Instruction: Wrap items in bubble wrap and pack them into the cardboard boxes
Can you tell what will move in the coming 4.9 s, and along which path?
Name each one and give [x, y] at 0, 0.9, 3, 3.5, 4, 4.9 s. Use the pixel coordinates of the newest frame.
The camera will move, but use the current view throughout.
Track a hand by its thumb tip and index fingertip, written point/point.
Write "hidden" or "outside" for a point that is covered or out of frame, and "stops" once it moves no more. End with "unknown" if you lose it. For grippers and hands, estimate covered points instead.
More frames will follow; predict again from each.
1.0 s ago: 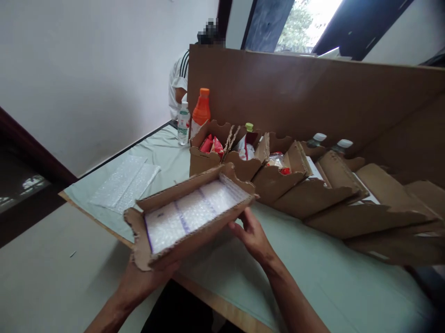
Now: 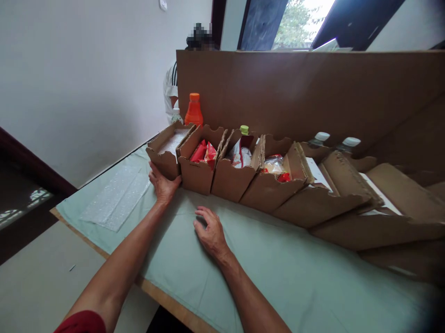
cardboard box with white and purple packs: [169, 152] [161, 158] stops
cardboard box with red packets and white label: [421, 250] [421, 250] outside outside outside outside
left hand: [180, 177]/[149, 162] [178, 233]/[179, 220] unknown
right hand: [196, 222]/[192, 214] [175, 327]/[179, 297] outside outside outside outside/[435, 305]

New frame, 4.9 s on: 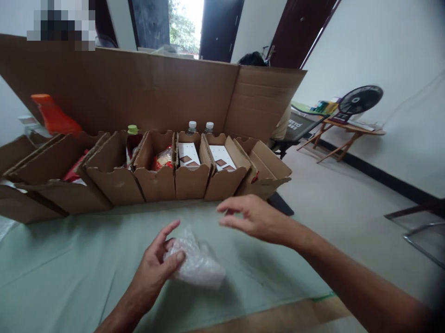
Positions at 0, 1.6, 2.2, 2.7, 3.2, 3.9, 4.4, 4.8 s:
bunch of bubble wrap pieces: [196, 264] [113, 250] [136, 236] stops
left hand: [177, 247]/[176, 221] [74, 260]/[77, 253] [123, 268]/[108, 237] [154, 261]/[158, 240] [154, 260]/[158, 239] [151, 258]/[155, 240] [154, 259]/[156, 239] [131, 261]/[123, 237]
right hand: [225, 209]/[222, 211] [217, 160]/[220, 164] [176, 216]/[173, 215] unknown

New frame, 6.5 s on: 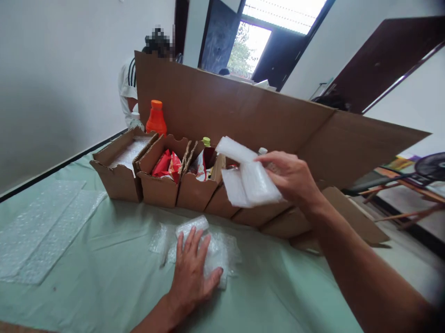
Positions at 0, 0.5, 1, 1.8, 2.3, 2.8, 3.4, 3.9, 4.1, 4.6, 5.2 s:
bunch of bubble wrap pieces: [202, 248] [202, 248] [202, 248] [202, 248] [202, 248] [202, 248] [202, 253] [197, 242] [194, 243] [45, 206] [40, 213]
curled bubble wrap piece: [249, 178] [241, 241] [239, 245] [239, 245] [239, 245] [239, 245] [239, 245] hidden hidden hidden hidden
flat bubble wrap strip: [131, 152] [131, 152] [131, 152] [131, 152] [131, 152] [121, 157] [282, 239] hidden hidden hidden hidden
left hand: [212, 262]/[210, 238] [212, 283]/[213, 247] [209, 255]/[205, 248] [206, 253]/[203, 226] [213, 259]/[214, 236] [214, 254]/[213, 231] [188, 237]/[193, 225] [194, 269]/[190, 228] [190, 267]/[178, 225] [41, 198]/[54, 179] [20, 178]/[40, 164]
right hand: [255, 167]/[248, 164] [231, 253]/[232, 250] [230, 195]/[223, 195] [211, 166]/[211, 168] [176, 164]/[173, 166] [130, 152]/[125, 151] [290, 247]/[288, 244] [205, 278]/[212, 231] [193, 274]/[203, 229] [32, 243]/[79, 189] [47, 262]/[47, 225]

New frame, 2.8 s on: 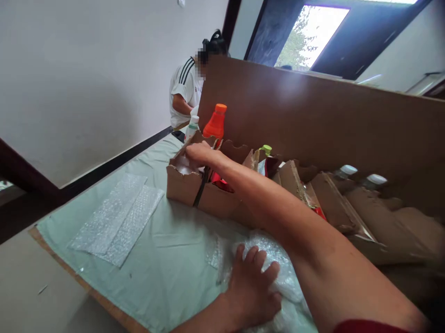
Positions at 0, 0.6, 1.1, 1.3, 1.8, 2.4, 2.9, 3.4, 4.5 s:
bunch of bubble wrap pieces: [268, 268] [279, 299] [264, 279] [278, 291] [128, 207] [122, 211] [111, 216] [114, 221] [114, 221]
flat bubble wrap strip: [184, 165] [423, 327] hidden hidden hidden hidden hidden hidden hidden
left hand: [283, 299]/[279, 266] [257, 271]/[262, 258] [256, 308]/[252, 256] [265, 313]/[251, 257] [126, 198]/[132, 180] [112, 178]/[122, 164] [128, 188]/[132, 181] [143, 196]/[145, 181] outside
right hand: [193, 161]/[188, 160] outside [275, 329]/[279, 267] [274, 328]/[281, 269] [118, 238]/[150, 192] [123, 255]/[126, 222] [109, 254]/[109, 228] [107, 270]/[108, 246] outside

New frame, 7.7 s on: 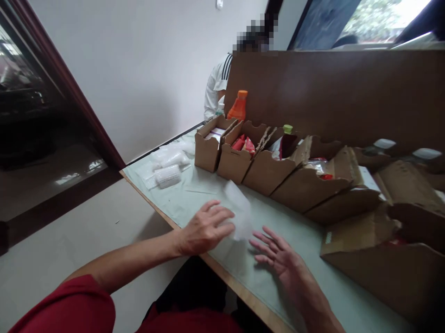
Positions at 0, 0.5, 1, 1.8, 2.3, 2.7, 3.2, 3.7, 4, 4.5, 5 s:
rectangular bubble wrap sheet: [238, 209] [254, 249] [259, 251] [250, 243] [247, 245] [296, 239] [276, 256] [270, 250] [282, 256] [260, 251] [260, 255]
left hand: [223, 224]/[228, 227] [203, 221]/[207, 213] [255, 265]/[268, 258] [239, 256]/[246, 235] [224, 226]/[230, 223] [254, 223]/[259, 218] [246, 218]/[247, 203] [206, 250]/[213, 234] [245, 250]/[257, 248] [234, 221]/[255, 219] [225, 286]/[244, 284]
right hand: [287, 244]/[265, 229] [279, 249]/[289, 239] [310, 283]/[308, 264] [256, 253]/[257, 233] [275, 249]/[270, 241] [348, 274]/[330, 264] [313, 293]/[302, 280] [309, 291]/[297, 279] [321, 296]/[306, 285] [249, 310]/[246, 288] [246, 306]/[244, 297]

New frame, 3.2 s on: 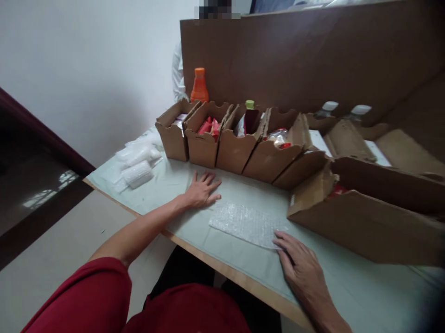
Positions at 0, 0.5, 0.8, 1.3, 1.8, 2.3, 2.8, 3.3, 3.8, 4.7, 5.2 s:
rectangular bubble wrap sheet: [248, 225] [242, 221] [251, 224] [232, 225] [233, 228] [231, 231] [227, 228] [225, 224] [226, 225] [225, 238] [278, 269]
left hand: [219, 198]/[220, 184] [181, 238]/[186, 221] [220, 227]/[230, 223] [208, 203]/[226, 197] [204, 265]/[220, 257] [206, 267]/[219, 250] [210, 239]/[214, 238] [210, 242]/[215, 230] [212, 234]/[217, 230] [223, 248]/[225, 240] [270, 271]/[279, 259]
right hand: [278, 248]/[270, 240] [275, 247]/[266, 240] [282, 249]/[271, 243] [225, 278]/[221, 261] [223, 275]/[221, 268] [230, 274]/[225, 265] [234, 251]/[231, 240] [227, 253]/[220, 248] [229, 249]/[225, 241] [235, 249]/[232, 246] [289, 271]/[283, 266]

